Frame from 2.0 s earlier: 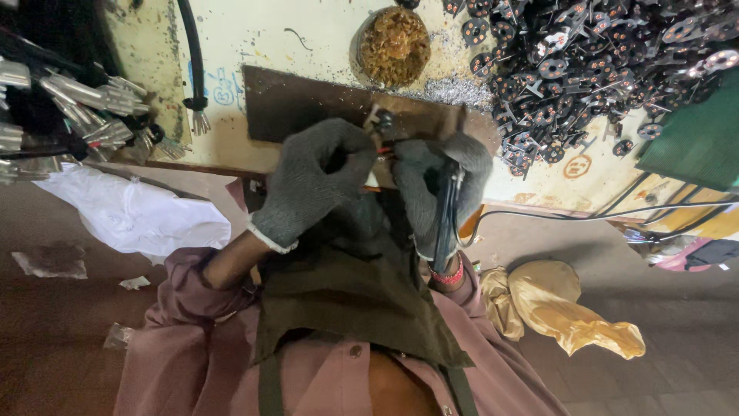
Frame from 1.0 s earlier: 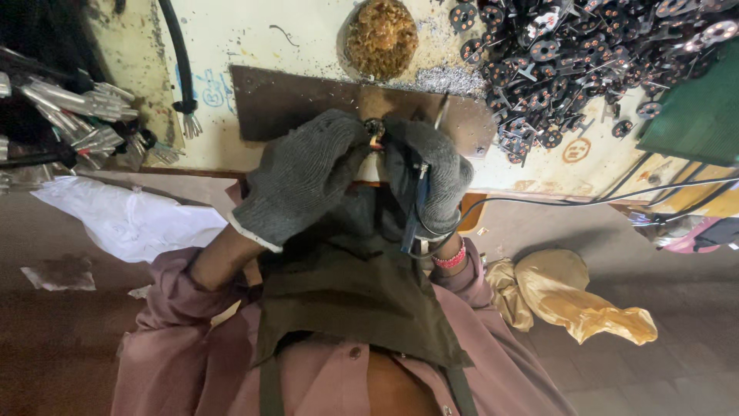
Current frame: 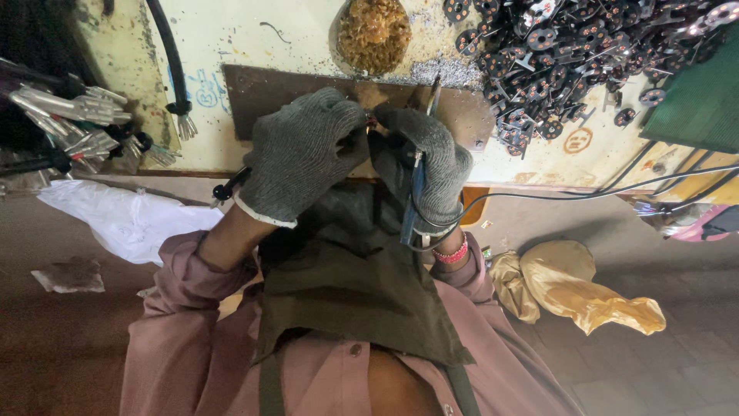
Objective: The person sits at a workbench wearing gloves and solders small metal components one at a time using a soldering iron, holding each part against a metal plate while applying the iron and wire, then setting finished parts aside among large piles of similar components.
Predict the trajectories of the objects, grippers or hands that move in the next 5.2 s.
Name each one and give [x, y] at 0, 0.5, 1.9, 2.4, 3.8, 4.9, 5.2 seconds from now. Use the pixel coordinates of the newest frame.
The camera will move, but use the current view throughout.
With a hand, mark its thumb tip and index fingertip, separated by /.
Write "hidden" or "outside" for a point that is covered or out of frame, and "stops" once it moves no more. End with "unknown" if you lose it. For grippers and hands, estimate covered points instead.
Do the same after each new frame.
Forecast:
blue-handled soldering iron: [419, 171] [421, 202] [412, 200] [408, 197] [481, 133] [434, 176] [427, 180]
black cable with round component attached: [365, 127] [363, 129] [362, 131] [363, 128] [344, 117] [348, 118] [372, 129]
left hand: [363, 136]/[353, 122] [363, 138]/[351, 123] [367, 130]/[355, 122] [365, 133]/[357, 122] [339, 123]/[327, 129] [336, 123]/[336, 113] [369, 177]/[368, 141]
right hand: [379, 137]/[398, 117] [391, 175]/[394, 156] [384, 169]/[391, 166] [381, 177]/[394, 168] [465, 94]/[459, 66] [406, 148]/[420, 132] [385, 159]/[413, 136]

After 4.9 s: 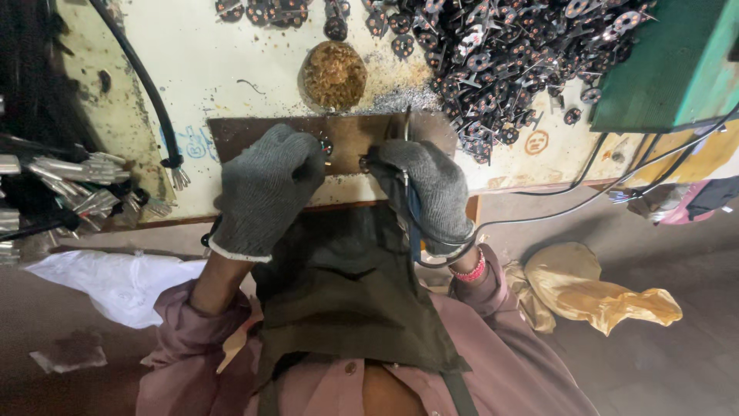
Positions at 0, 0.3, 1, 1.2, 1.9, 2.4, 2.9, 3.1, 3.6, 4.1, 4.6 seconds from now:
blue-handled soldering iron: [409, 191] [403, 195] [417, 196] [422, 191] [412, 206] [418, 195] [429, 221] [435, 211] [408, 222] [411, 201] [406, 212]
black cable with round component attached: [323, 150] [346, 157] [326, 144] [333, 151] [303, 191] hidden hidden hidden hidden hidden hidden
black cable with colored wires: [146, 79] [146, 79] [146, 79] [146, 79] [146, 79] [146, 79] [129, 119] [348, 168] [319, 178] [339, 198] [342, 203]
round black component with metal tab: [366, 163] [368, 160] [371, 153] [380, 139] stops
left hand: [314, 156]/[312, 147] [350, 200]/[344, 167] [330, 170]/[327, 153] [326, 169]/[329, 148] [291, 207]/[287, 187] [299, 141]/[279, 83] [217, 142]/[236, 126] [317, 192]/[329, 192] [315, 183]/[311, 179] [333, 207]/[326, 192] [328, 207]/[334, 191]
right hand: [381, 170]/[389, 153] [363, 182]/[384, 158] [390, 182]/[378, 172] [384, 177]/[391, 171] [390, 179]/[392, 172] [398, 176]/[403, 164] [378, 180]/[397, 160] [410, 170]/[433, 158] [384, 183]/[390, 164] [358, 194]/[391, 165] [352, 206]/[371, 180]

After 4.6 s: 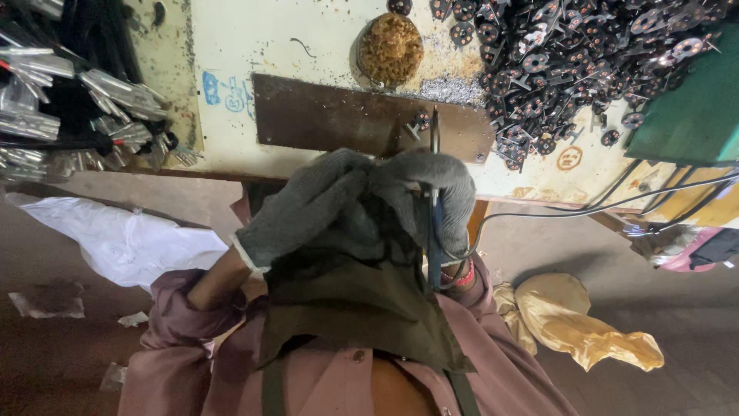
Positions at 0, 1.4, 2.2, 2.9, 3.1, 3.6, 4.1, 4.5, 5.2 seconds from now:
blue-handled soldering iron: [434, 202] [438, 176] [440, 198] [434, 170] [411, 169] [425, 202] stops
black cable with colored wires: [372, 183] [333, 81] [251, 181] [336, 134] [356, 134] [255, 177] stops
round black component with metal tab: [419, 120] [416, 130] [373, 158] [383, 121] stops
left hand: [358, 183]/[365, 169] [358, 60]/[344, 65] [360, 142]/[352, 132] [333, 135]/[324, 130] [357, 140]/[349, 129] [369, 144]/[366, 131] [373, 141]/[363, 133] [371, 141]/[370, 129] [374, 142]/[372, 125]
right hand: [378, 188]/[406, 164] [399, 150]/[439, 139] [432, 189]/[439, 165] [385, 141]/[421, 130] [376, 143]/[404, 132] [408, 188]/[412, 177] [399, 185]/[404, 173] [396, 177]/[397, 170] [397, 171]/[399, 170]

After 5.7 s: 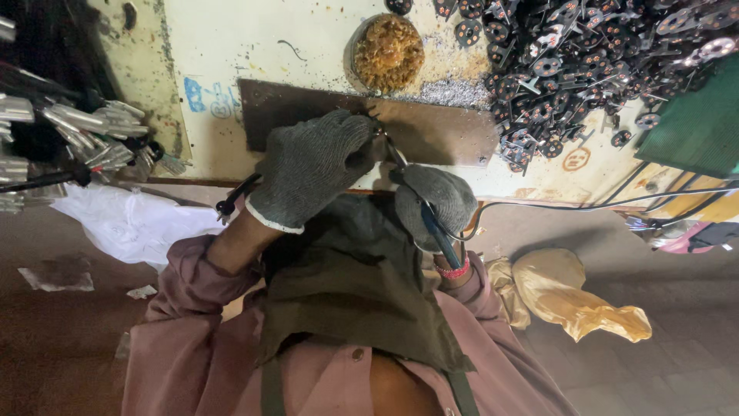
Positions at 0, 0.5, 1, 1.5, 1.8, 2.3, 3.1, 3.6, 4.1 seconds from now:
blue-handled soldering iron: [423, 203] [418, 200] [418, 199] [429, 196] [510, 227] [463, 197] [394, 200] [440, 205] [430, 219]
black cable with colored wires: [245, 187] [245, 188] [245, 184] [245, 187] [236, 189] [247, 183] [254, 197] [367, 158] [367, 161]
round black component with metal tab: [376, 126] [375, 124] [375, 124] [374, 122] [367, 138] [380, 138] [379, 135] [390, 127] [374, 146]
left hand: [369, 151]/[365, 135] [369, 150]/[364, 135] [370, 148]/[362, 138] [369, 149]/[367, 133] [362, 154]/[366, 138] [372, 155]/[370, 148] [378, 150]/[362, 146] [377, 166]/[366, 143] [360, 181]/[362, 173]
right hand: [395, 187]/[401, 181] [392, 185]/[400, 176] [392, 185]/[403, 173] [416, 179]/[430, 160] [474, 194]/[483, 177] [450, 185]/[460, 167] [383, 178]/[382, 167] [410, 176]/[416, 162] [402, 205]/[411, 179]

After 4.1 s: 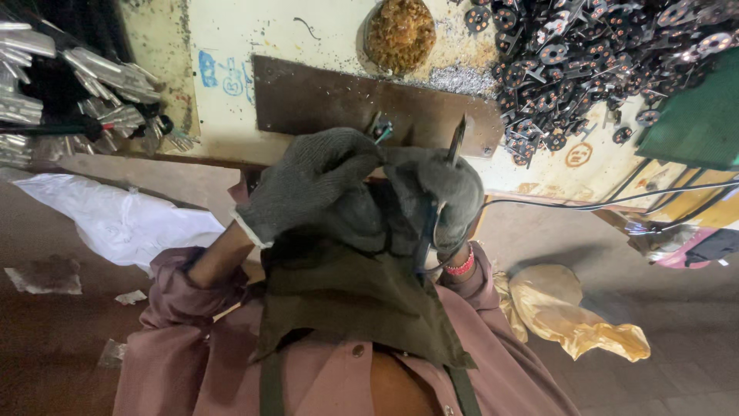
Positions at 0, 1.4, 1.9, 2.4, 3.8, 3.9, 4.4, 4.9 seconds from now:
blue-handled soldering iron: [436, 202] [450, 178] [427, 178] [425, 173] [417, 206] [419, 204] [428, 204] [425, 196]
black cable with colored wires: [375, 143] [342, 73] [253, 169] [387, 161] [254, 169] stops
round black component with metal tab: [382, 127] [341, 38] [389, 127] [397, 118] [385, 123] [385, 122] [390, 126] [385, 121]
left hand: [367, 163]/[369, 156] [349, 100]/[341, 92] [372, 152]/[370, 135] [382, 156]/[384, 139] [377, 155]/[379, 134] [376, 158]/[380, 134] [382, 151]/[383, 129] [378, 151]/[379, 130]
right hand: [409, 187]/[418, 162] [413, 143]/[441, 140] [394, 143]/[410, 129] [393, 145]/[415, 122] [393, 187]/[402, 172] [394, 189]/[403, 171] [401, 178]/[414, 169] [399, 181]/[406, 169]

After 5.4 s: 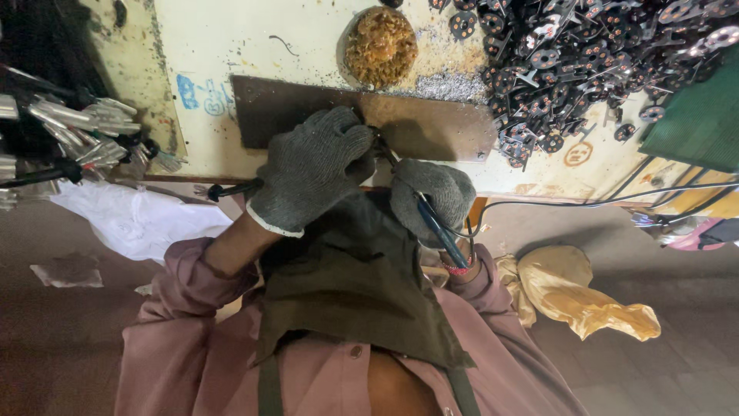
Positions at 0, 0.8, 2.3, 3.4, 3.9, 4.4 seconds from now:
blue-handled soldering iron: [421, 202] [498, 231] [431, 199] [463, 200] [461, 192] [456, 193]
black cable with colored wires: [242, 188] [219, 192] [209, 197] [333, 171] hidden hidden
round black component with metal tab: [374, 134] hidden [333, 127] [418, 182] hidden hidden
left hand: [366, 156]/[362, 144] [343, 145]/[340, 140] [325, 140]/[317, 146] [327, 172]/[324, 147] [308, 206]/[273, 151] [73, 67]/[45, 59]
right hand: [393, 186]/[403, 177] [464, 179]/[459, 162] [409, 168]/[424, 154] [451, 157]/[453, 151] [450, 159]/[452, 152] [447, 156]/[453, 145]

